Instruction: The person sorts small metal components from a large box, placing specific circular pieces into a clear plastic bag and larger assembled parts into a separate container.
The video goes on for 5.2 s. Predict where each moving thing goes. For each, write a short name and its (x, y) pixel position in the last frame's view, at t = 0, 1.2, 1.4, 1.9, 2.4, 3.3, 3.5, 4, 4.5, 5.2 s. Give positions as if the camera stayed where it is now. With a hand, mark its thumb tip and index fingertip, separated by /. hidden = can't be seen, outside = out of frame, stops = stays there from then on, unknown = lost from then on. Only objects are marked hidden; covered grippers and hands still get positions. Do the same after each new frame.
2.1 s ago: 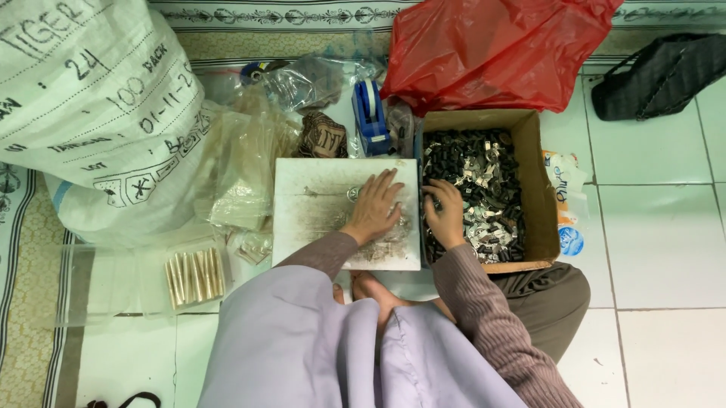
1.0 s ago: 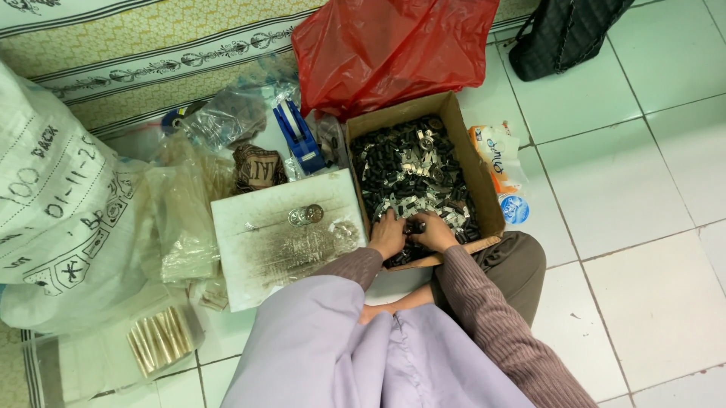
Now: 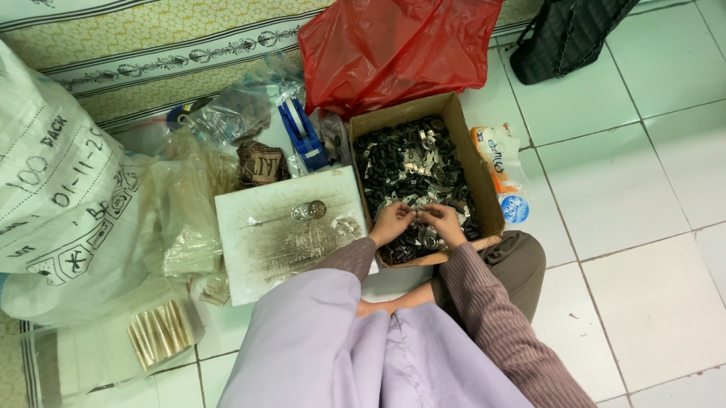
round silver metal buckle: (417, 213) (321, 215) stops
left hand: (415, 212)/(411, 211) (309, 220)/(300, 205) (318, 240)/(308, 215) (317, 239)/(306, 212) (384, 232)/(384, 210) (403, 245)/(408, 235) (407, 236)/(404, 238) (425, 224)/(415, 210) (414, 217)/(409, 210) (408, 216)/(407, 208)
right hand: (415, 212)/(416, 206) (329, 214)/(325, 206) (322, 217)/(317, 209) (320, 216)/(318, 209) (396, 194)/(399, 186) (421, 236)/(426, 218) (419, 228)/(420, 220) (417, 209)/(422, 207) (419, 210)/(421, 199) (422, 207)/(424, 201)

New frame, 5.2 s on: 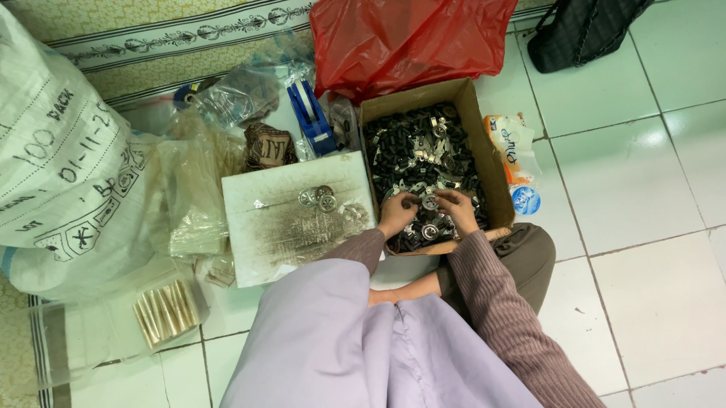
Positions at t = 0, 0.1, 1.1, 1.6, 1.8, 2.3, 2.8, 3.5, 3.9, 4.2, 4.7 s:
round silver metal buckle: (429, 203) (427, 204) (325, 209) (317, 209) stops
left hand: (417, 206)/(417, 198) (422, 204)/(418, 198) (312, 214)/(318, 213) (308, 225)/(309, 216) (307, 224)/(309, 216) (415, 209)/(419, 198) (406, 237)/(408, 223) (406, 237)/(408, 222) (420, 220)/(415, 216) (425, 216)/(417, 212) (416, 206)/(415, 199)
right hand: (432, 197)/(434, 191) (430, 200)/(431, 193) (327, 213)/(321, 213) (323, 216)/(313, 213) (326, 214)/(314, 209) (424, 191)/(425, 178) (420, 236)/(417, 197) (418, 229)/(421, 213) (419, 205)/(425, 197) (421, 204)/(425, 199) (418, 206)/(419, 200)

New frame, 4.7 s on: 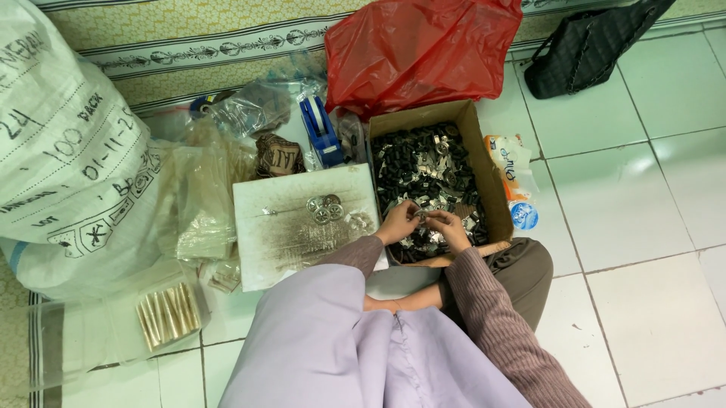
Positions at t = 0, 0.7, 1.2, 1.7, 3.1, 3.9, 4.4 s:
round silver metal buckle: (421, 214) (329, 205) (306, 214) (311, 219) stops
left hand: (420, 218)/(419, 211) (326, 207)/(323, 202) (308, 216)/(301, 204) (311, 222)/(310, 209) (418, 261)/(420, 241) (406, 213)/(400, 191) (407, 236)/(415, 213)
right hand: (422, 218)/(423, 213) (351, 216)/(344, 201) (328, 231)/(322, 217) (327, 230)/(323, 215) (428, 255)/(426, 233) (456, 210)/(463, 200) (423, 233)/(425, 211)

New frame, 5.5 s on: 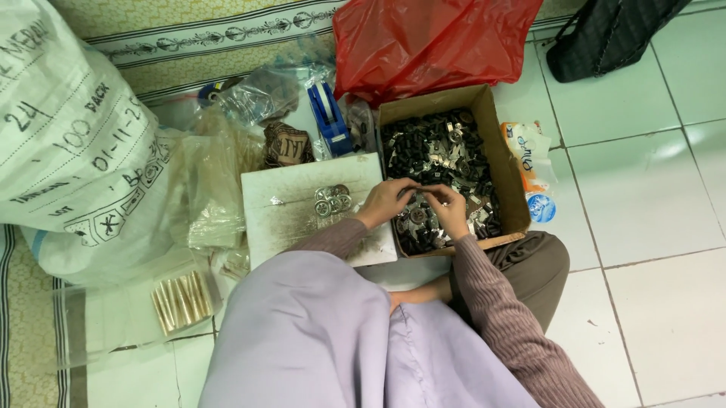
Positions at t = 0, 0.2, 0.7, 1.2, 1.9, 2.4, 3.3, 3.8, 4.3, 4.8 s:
round silver metal buckle: (417, 188) (381, 189) (336, 211) (339, 215) (345, 211) stops
round silver metal buckle: hidden hidden hidden hidden hidden hidden (423, 203) (422, 196) (349, 210) (331, 215)
left hand: (412, 193)/(419, 188) (371, 192)/(378, 186) (331, 222)/(331, 202) (337, 236)/(335, 208) (428, 223)/(433, 195) (410, 237)/(416, 218) (416, 200)/(417, 198) (419, 196)/(419, 195) (335, 207)/(336, 193) (332, 234)/(325, 208)
right hand: (423, 193)/(421, 187) (386, 196)/(382, 190) (348, 211)/(340, 210) (354, 223)/(343, 214) (432, 214)/(441, 194) (423, 226)/(420, 203) (428, 205)/(426, 200) (428, 198)/(426, 191) (358, 207)/(353, 200) (336, 215)/(334, 207)

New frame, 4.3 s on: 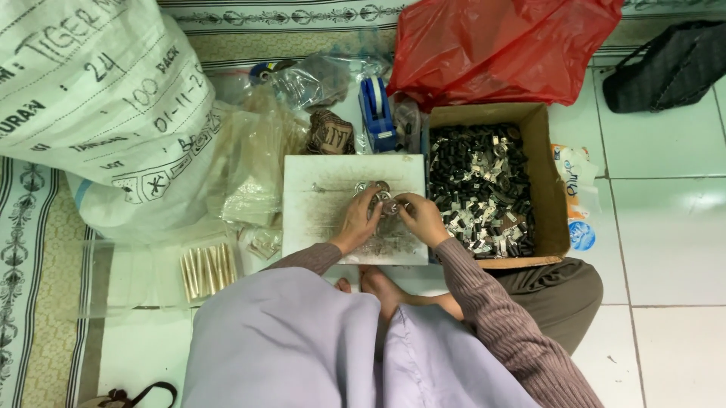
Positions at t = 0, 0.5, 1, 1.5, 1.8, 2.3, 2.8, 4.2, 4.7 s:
round silver metal buckle: (389, 206) (369, 209) stops
round silver metal buckle: hidden hidden hidden hidden hidden hidden hidden (459, 212) (384, 209)
left hand: (379, 201)/(380, 188) (368, 228)/(364, 201) (374, 240)/(369, 208) (401, 231)/(398, 198) (459, 232)/(469, 210) (437, 241)/(442, 227) (439, 243)/(439, 228) (468, 222)/(460, 210) (378, 212)/(377, 202)
right hand: (399, 205)/(394, 197) (374, 210)/(373, 201) (380, 219)/(377, 207) (410, 202)/(409, 190) (465, 211)/(466, 201) (451, 248)/(463, 214) (454, 249)/(485, 225) (470, 214)/(467, 209) (389, 209)/(390, 206)

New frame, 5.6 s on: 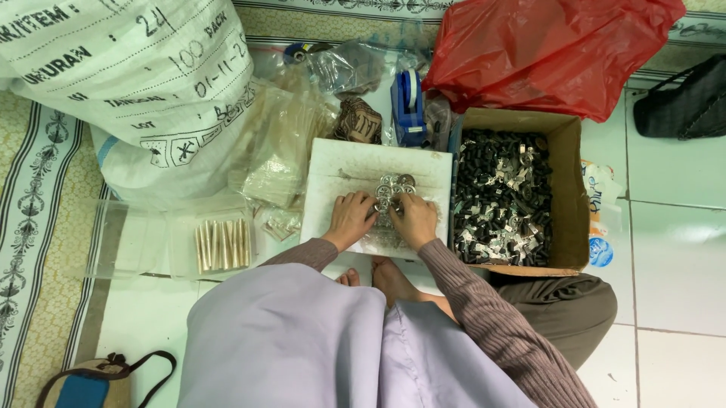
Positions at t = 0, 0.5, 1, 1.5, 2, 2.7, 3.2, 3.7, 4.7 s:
round silver metal buckle: hidden hidden hidden hidden hidden hidden (479, 257) (496, 226) (435, 203)
left hand: (375, 214)/(375, 202) (435, 222)/(440, 211) (489, 264)/(485, 264) (474, 264)/(478, 247) (475, 250)/(478, 242) (486, 236)/(487, 229) (466, 265)/(471, 253) (486, 232)/(487, 220) (437, 207)/(433, 198)
right hand: (390, 210)/(396, 201) (461, 201)/(465, 195) (503, 259)/(521, 240) (489, 251)/(509, 243) (487, 251)/(508, 242) (524, 227)/(521, 236) (488, 247)/(485, 243) (507, 223)/(505, 220) (438, 210)/(437, 205)

